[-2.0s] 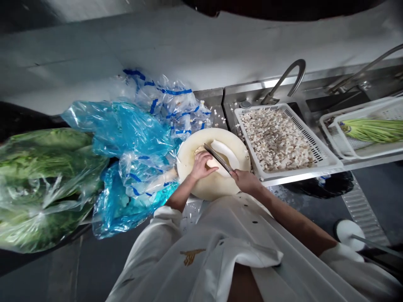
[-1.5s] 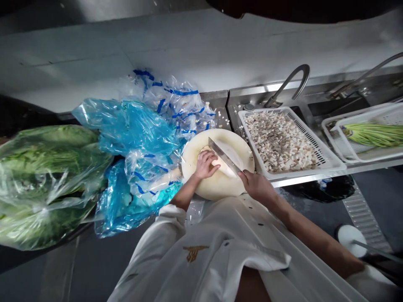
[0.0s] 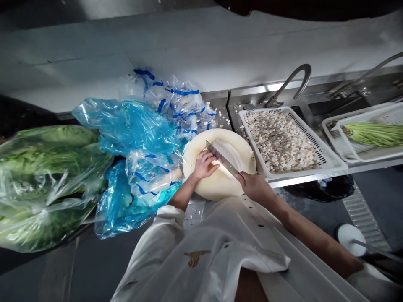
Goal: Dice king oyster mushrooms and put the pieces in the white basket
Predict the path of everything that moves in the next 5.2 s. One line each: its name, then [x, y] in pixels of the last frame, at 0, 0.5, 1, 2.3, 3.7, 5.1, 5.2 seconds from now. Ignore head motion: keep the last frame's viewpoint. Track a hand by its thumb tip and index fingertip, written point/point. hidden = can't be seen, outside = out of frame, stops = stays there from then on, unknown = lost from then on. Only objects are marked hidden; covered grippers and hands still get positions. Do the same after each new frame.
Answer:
steel cleaver: [222, 159] [217, 157] [219, 157] [218, 161] [256, 169] [218, 155] [217, 156]
king oyster mushroom: [215, 162] [215, 159] [214, 162] [211, 164] [214, 176] [217, 170] [216, 172]
left hand: [219, 166]/[216, 159] [219, 165]/[216, 159] [217, 165]/[215, 159] [212, 167]/[211, 162] [202, 173]/[217, 163] [217, 170]/[216, 160] [216, 170]/[215, 160]
right hand: [238, 176]/[241, 180] [227, 169]/[230, 172] [232, 172]/[235, 177] [228, 177]/[229, 180] [258, 177]/[253, 172] [232, 170]/[233, 172] [232, 171]/[233, 173]

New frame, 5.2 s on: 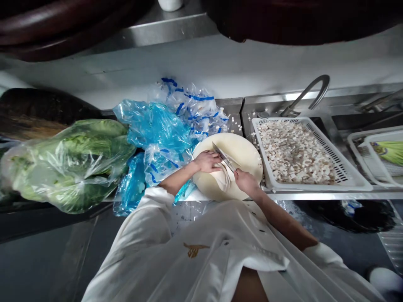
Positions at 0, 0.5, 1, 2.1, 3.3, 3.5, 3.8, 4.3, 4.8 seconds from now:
steel cleaver: [224, 157] [226, 158] [231, 156] [224, 161] [218, 164] stops
king oyster mushroom: [221, 172] [222, 172] [221, 171] [222, 172] [222, 173] [223, 169] [223, 169] [225, 167] [225, 164]
left hand: [221, 170]/[222, 161] [221, 169]/[222, 161] [218, 166]/[218, 158] [215, 179]/[217, 170] stops
right hand: [237, 172]/[238, 175] [236, 174]/[237, 177] [243, 173]/[242, 177] [237, 178]/[239, 182] [230, 179]/[233, 182] [228, 176]/[231, 179] [230, 181]/[234, 184] [233, 181]/[237, 185] [234, 179]/[238, 183]

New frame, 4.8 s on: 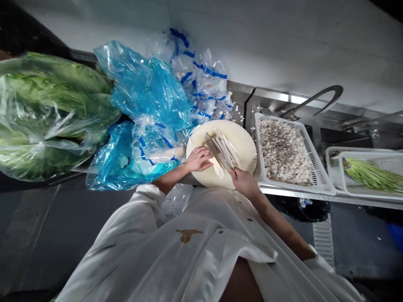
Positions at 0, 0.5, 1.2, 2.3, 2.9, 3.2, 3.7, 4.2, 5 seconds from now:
steel cleaver: [218, 153] [215, 154] [219, 160] hidden [218, 158] [218, 159] [219, 157] [215, 154] [212, 143]
left hand: [212, 166]/[213, 158] [212, 165]/[213, 157] [209, 160]/[211, 156] [210, 160]/[211, 156] [211, 159]/[210, 153] [209, 159]/[209, 154] stops
right hand: [231, 171]/[233, 175] [225, 173]/[226, 176] [230, 179]/[231, 183] unknown

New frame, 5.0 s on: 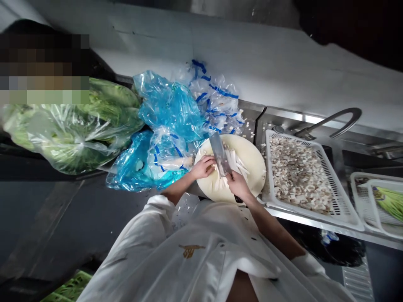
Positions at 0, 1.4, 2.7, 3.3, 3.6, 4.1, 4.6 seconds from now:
steel cleaver: [220, 154] [270, 159] [249, 154] [246, 153] [245, 152] [239, 155] [238, 156]
left hand: [215, 167]/[217, 164] [235, 172]/[233, 149] [237, 171]/[227, 149] [236, 165]/[227, 150] [234, 166]/[226, 151] [230, 165]/[226, 153] [227, 166]/[226, 159]
right hand: [227, 172]/[226, 177] [273, 178]/[269, 179] [260, 169]/[259, 173] [255, 169]/[255, 173] [254, 169]/[254, 172] [248, 172]/[248, 174] [249, 175]/[249, 177]

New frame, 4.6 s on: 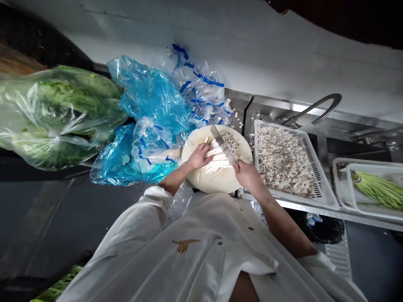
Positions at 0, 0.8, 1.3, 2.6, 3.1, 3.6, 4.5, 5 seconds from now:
steel cleaver: [223, 145] [224, 149] [227, 143] [215, 151] [211, 149] [217, 156] [208, 154] [202, 155]
left hand: [213, 155]/[212, 149] [211, 155]/[211, 149] [214, 162]/[214, 155] [207, 161]/[206, 152] [206, 161]/[205, 154] [202, 157]/[202, 152] [201, 165]/[203, 160] [198, 164]/[200, 161]
right hand: [234, 163]/[235, 166] [233, 168]/[235, 172] [236, 162]/[236, 166] [224, 165]/[227, 168] [220, 165]/[223, 167] [226, 174]/[228, 178] [216, 172]/[220, 175] [212, 173]/[215, 176]

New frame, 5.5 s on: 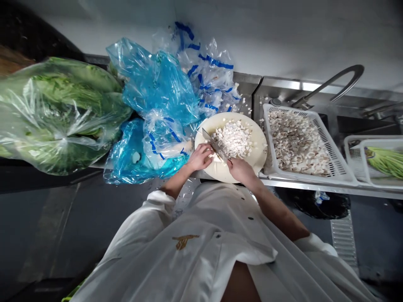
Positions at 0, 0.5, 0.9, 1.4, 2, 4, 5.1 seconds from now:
steel cleaver: [215, 146] [212, 149] [212, 157] [222, 161] [260, 142] [259, 158] [337, 178]
king oyster mushroom: [230, 141] [230, 140] [230, 140] [230, 140] [228, 140] [229, 138] [257, 132]
handful of diced mushroom: hidden hidden hidden hidden hidden [241, 151] [298, 126]
left hand: [212, 159]/[214, 154] [214, 167]/[214, 161] [216, 172]/[216, 168] [215, 175]/[216, 172] [235, 160]/[236, 157] [248, 160]/[251, 145] [307, 127]/[302, 121]
right hand: [228, 162]/[229, 165] [227, 166]/[228, 170] [229, 170]/[231, 173] [233, 173]/[234, 177] [264, 163]/[261, 169] [261, 174]/[262, 183] [361, 198]/[348, 206]

